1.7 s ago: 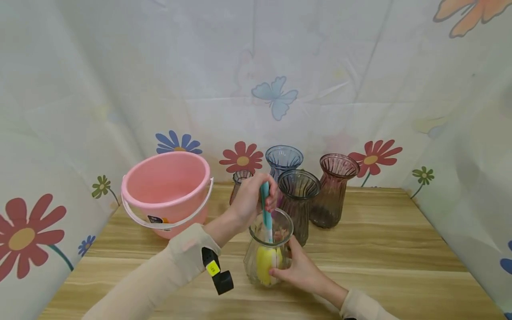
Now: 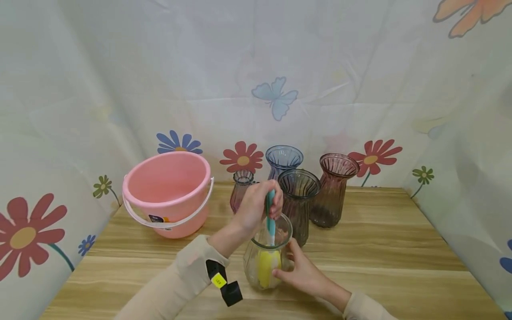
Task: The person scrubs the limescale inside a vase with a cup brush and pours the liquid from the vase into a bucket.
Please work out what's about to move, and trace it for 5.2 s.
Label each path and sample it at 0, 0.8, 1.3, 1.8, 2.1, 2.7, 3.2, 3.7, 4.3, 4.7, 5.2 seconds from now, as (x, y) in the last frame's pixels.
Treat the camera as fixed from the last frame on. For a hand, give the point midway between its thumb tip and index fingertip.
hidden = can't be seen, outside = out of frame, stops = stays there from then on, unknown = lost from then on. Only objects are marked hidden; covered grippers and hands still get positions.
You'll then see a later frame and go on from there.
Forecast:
yellow sponge cup brush with teal handle: (272, 241) (270, 207) (274, 223) (274, 242) (273, 240) (272, 210) (275, 241) (274, 240) (274, 218) (275, 241) (275, 240)
left hand: (279, 191) (273, 157) (280, 174) (280, 197) (279, 192) (274, 159) (280, 193) (277, 190) (276, 167) (278, 194) (279, 190)

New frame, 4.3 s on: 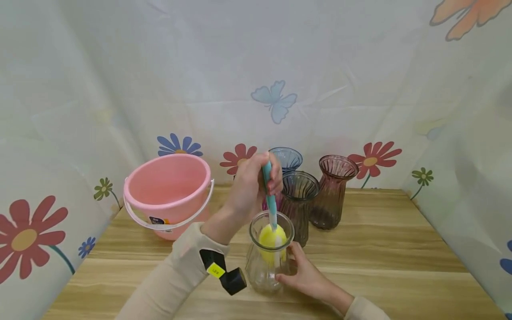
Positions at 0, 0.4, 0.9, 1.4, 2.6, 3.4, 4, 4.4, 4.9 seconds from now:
yellow sponge cup brush with teal handle: (273, 219) (275, 242) (274, 241) (274, 209) (276, 237) (276, 225) (277, 243) (274, 214) (277, 226)
left hand: (275, 169) (278, 195) (278, 191) (275, 156) (281, 185) (279, 174) (283, 191) (277, 161) (285, 176)

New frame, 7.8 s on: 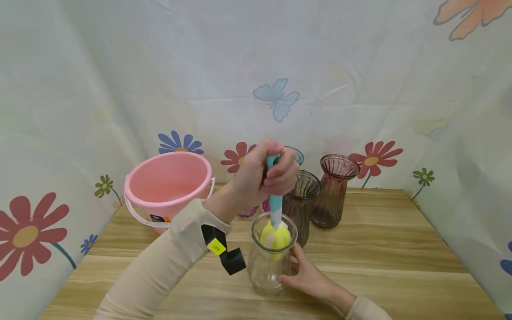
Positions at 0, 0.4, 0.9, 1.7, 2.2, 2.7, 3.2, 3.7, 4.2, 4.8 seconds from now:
yellow sponge cup brush with teal handle: (276, 213) (276, 238) (276, 243) (275, 215) (274, 242) (275, 242) (272, 210) (275, 238) (276, 243) (270, 213)
left hand: (279, 164) (281, 191) (283, 200) (279, 163) (277, 198) (280, 196) (278, 159) (282, 188) (283, 196) (269, 161)

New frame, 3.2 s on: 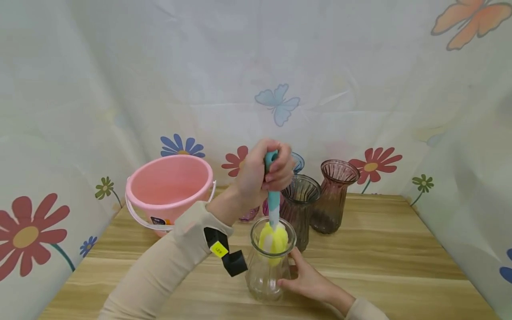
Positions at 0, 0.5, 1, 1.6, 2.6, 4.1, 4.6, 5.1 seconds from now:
yellow sponge cup brush with teal handle: (274, 213) (276, 241) (277, 247) (272, 215) (277, 237) (200, 230) (192, 246) (193, 253)
left hand: (280, 163) (284, 191) (285, 199) (272, 165) (285, 187) (255, 176) (254, 212) (253, 224)

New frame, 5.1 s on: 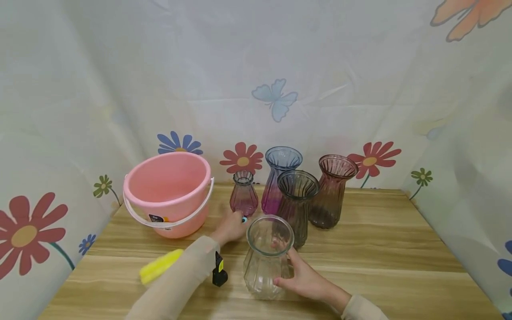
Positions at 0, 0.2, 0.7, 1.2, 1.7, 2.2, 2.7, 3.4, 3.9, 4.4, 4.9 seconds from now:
clear glass vase: (267, 258) (267, 258) (268, 258) (267, 258) (266, 257) (262, 254) (233, 192) (215, 148) (218, 142) (212, 145) (212, 161)
left hand: (252, 221) (250, 222) (248, 227) (246, 224) (209, 220) (140, 195) (128, 183) (134, 180) (135, 180) (135, 181) (178, 173)
right hand: (277, 255) (277, 255) (277, 254) (279, 252) (272, 253) (268, 250) (246, 198) (225, 153) (219, 155) (223, 149) (224, 167)

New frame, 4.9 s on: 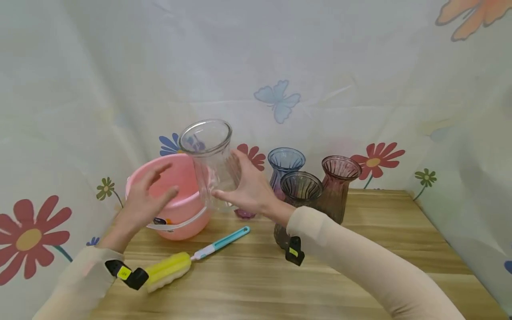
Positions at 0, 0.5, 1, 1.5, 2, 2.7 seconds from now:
clear glass vase: (214, 164) (235, 231) (300, 252) (348, 244) (363, 228) (369, 225)
left hand: (180, 176) (238, 240) (295, 259) (340, 246) (355, 230) (358, 226)
right hand: (226, 170) (246, 235) (303, 258) (350, 248) (366, 229) (371, 224)

